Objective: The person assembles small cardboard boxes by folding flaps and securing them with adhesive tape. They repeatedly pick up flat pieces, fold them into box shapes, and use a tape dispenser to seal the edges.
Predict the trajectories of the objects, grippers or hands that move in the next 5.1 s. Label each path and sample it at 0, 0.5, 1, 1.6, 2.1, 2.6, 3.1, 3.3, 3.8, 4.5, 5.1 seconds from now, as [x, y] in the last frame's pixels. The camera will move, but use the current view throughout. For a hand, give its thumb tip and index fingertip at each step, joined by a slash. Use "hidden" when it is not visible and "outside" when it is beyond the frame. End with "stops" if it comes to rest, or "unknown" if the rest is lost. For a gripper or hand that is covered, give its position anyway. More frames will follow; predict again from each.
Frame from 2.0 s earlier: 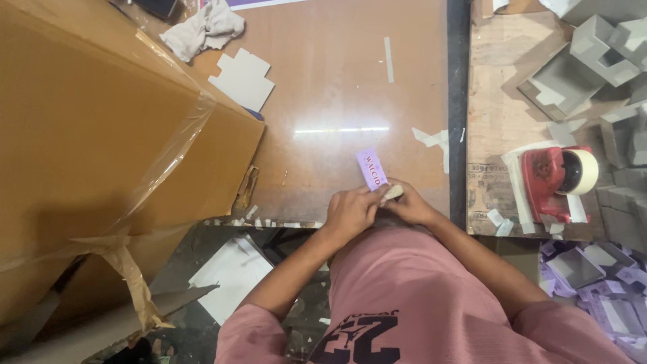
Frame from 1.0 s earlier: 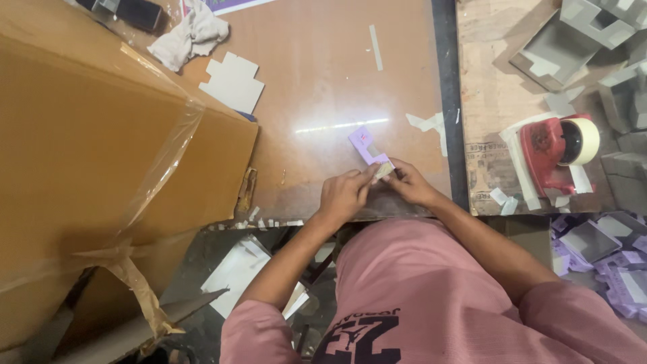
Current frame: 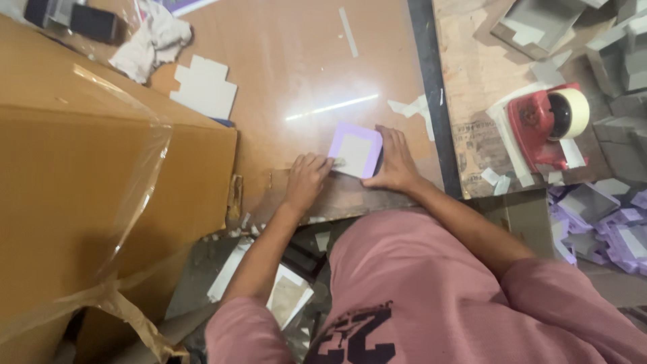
purple cardboard box: [356, 151] [356, 144] [352, 147] [346, 151] [338, 153] [340, 150] [347, 159] [347, 158] [341, 159] [344, 158] [345, 154]
flat wooden stick: [332, 163] [335, 122] [368, 140] [349, 186] [350, 127] [339, 171] [321, 124] [319, 130] [315, 184] [339, 180] [305, 164]
left hand: [321, 174]/[333, 159] [334, 132]/[332, 119] [362, 153]/[366, 146] [351, 194]/[363, 188] [349, 143]/[350, 133] [359, 186]/[365, 177] [338, 142]/[345, 135] [333, 144]/[343, 133] [313, 195]/[320, 178] [357, 193]/[361, 184] [316, 165]/[316, 154]
right hand: [363, 176]/[379, 121] [360, 178]/[380, 118] [363, 182]/[390, 116] [363, 185]/[371, 128] [361, 189]/[373, 127] [358, 189]/[371, 126] [364, 187]/[361, 137] [365, 190]/[360, 137] [364, 192]/[363, 138] [364, 190]/[371, 130] [363, 190]/[358, 141]

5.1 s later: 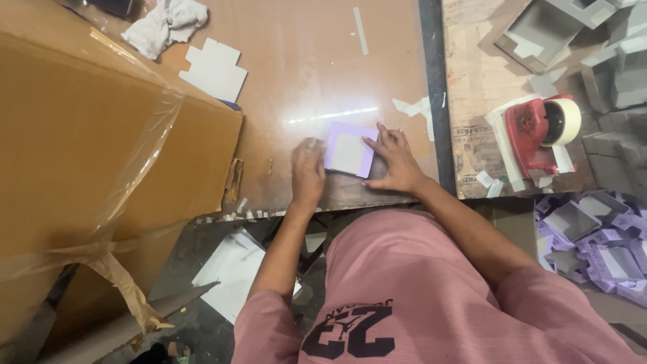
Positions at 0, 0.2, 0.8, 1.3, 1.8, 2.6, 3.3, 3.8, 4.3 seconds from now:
purple cardboard box: [351, 150] [352, 150] [353, 151] [353, 150] [356, 149] [571, 309] hidden hidden hidden
left hand: [322, 158]/[323, 147] [330, 168]/[335, 154] [327, 172]/[335, 159] [323, 173]/[333, 161] [329, 170]/[333, 153] [315, 165]/[304, 154] [314, 166]/[303, 156] [313, 166]/[303, 156] [343, 148]/[329, 128]
right hand: [365, 187]/[365, 138] [364, 185]/[365, 138] [362, 180]/[367, 136] [362, 179]/[368, 137] [363, 178]/[376, 126] [616, 339]/[577, 318] outside outside outside

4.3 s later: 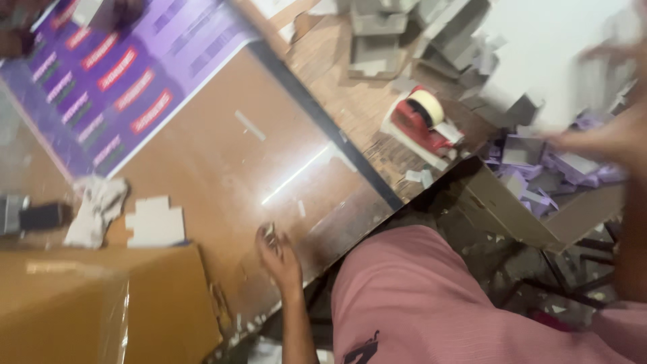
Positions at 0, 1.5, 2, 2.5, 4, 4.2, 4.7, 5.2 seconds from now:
strip of masking tape: hidden hidden hidden [442, 126] [445, 184] [368, 186] [328, 180] [326, 189]
left hand: [282, 232]/[265, 223] [322, 205]/[316, 185] [327, 209]/[324, 189] [326, 208]/[323, 189] [331, 208]/[323, 191] [330, 207]/[322, 191] [328, 206]/[320, 190] [328, 205]/[316, 190]
right hand: [515, 159]/[571, 46] [333, 203]/[318, 177] [395, 171]/[392, 161] [445, 126]/[447, 134] [452, 182]/[455, 158] [373, 181]/[371, 152] [331, 183]/[308, 161] [329, 187]/[308, 157]

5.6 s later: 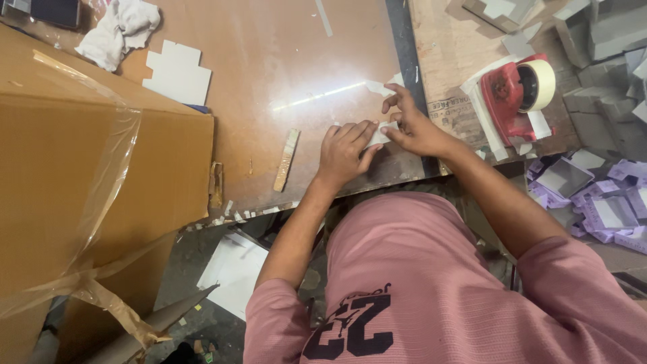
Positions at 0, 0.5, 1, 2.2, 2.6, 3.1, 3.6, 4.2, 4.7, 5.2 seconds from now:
small grey cardboard box: [372, 136] [372, 136] [382, 146] [385, 152] [386, 150] [384, 139] [407, 149] [416, 150] [414, 154] [414, 156]
left hand: [380, 145]/[376, 121] [384, 145]/[380, 115] [384, 120]/[363, 121] [396, 139]/[385, 151] [389, 137]/[386, 147] [408, 163]/[390, 157] [410, 166]/[410, 136] [415, 166]/[417, 136] stops
right hand: [384, 131]/[386, 87] [392, 134]/[398, 106] [401, 174]/[406, 140] [408, 156]/[412, 120] [393, 150]/[393, 137] [409, 135]/[414, 121] [412, 164]/[414, 134] [536, 133]/[531, 141] [555, 173]/[561, 170] [541, 144]/[580, 118]

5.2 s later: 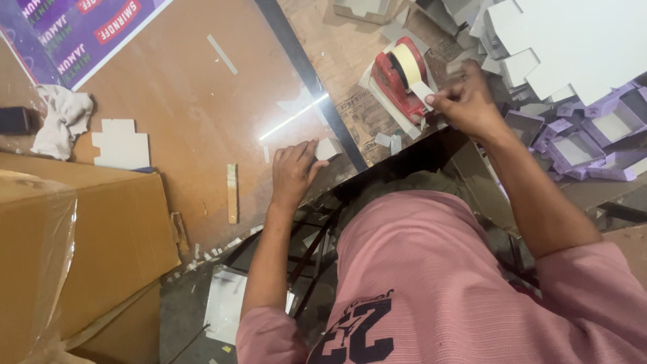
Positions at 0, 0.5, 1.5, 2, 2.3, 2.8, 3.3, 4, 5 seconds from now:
small grey cardboard box: [320, 152] [318, 153] [318, 148] [311, 155] [318, 170] [317, 170] [320, 170] [321, 169] hidden
strip of masking tape: [423, 93] [452, 138] [325, 140] hidden hidden hidden hidden hidden hidden
left hand: [327, 163]/[315, 138] [325, 161]/[312, 137] [323, 163]/[311, 140] [318, 154]/[299, 136] [298, 141]/[289, 155] [320, 153]/[312, 166] [319, 151]/[312, 165] [311, 148]/[314, 155] [418, 37]/[414, 0]
right hand: [432, 101]/[459, 66] [454, 128]/[461, 110] [321, 148]/[318, 113] [331, 141]/[333, 112] [337, 175]/[326, 145] [340, 156]/[331, 140] [333, 173]/[324, 138] [324, 177]/[334, 178] [436, 127]/[445, 113]

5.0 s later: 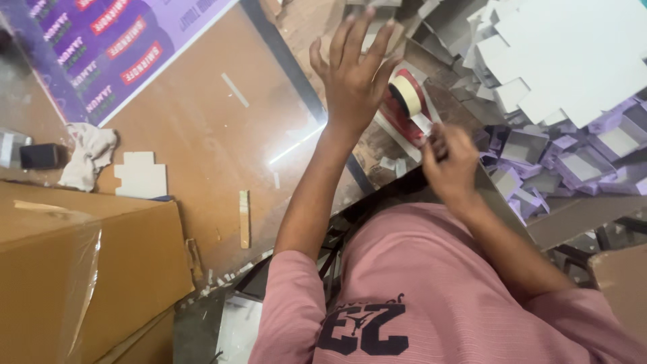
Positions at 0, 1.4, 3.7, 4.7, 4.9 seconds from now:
large grey cardboard box blank: [561, 56] [561, 56] [556, 46] [296, 173] [295, 173]
strip of masking tape: [422, 123] [412, 114] outside hidden hidden
left hand: [392, 64]/[383, 35] [400, 128]/[397, 113] outside [301, 173]/[283, 152] [301, 171]/[283, 150]
right hand: [423, 142]/[430, 128] [411, 123]/[431, 79] [568, 98]/outside [318, 160]/[308, 146] [317, 158]/[307, 147]

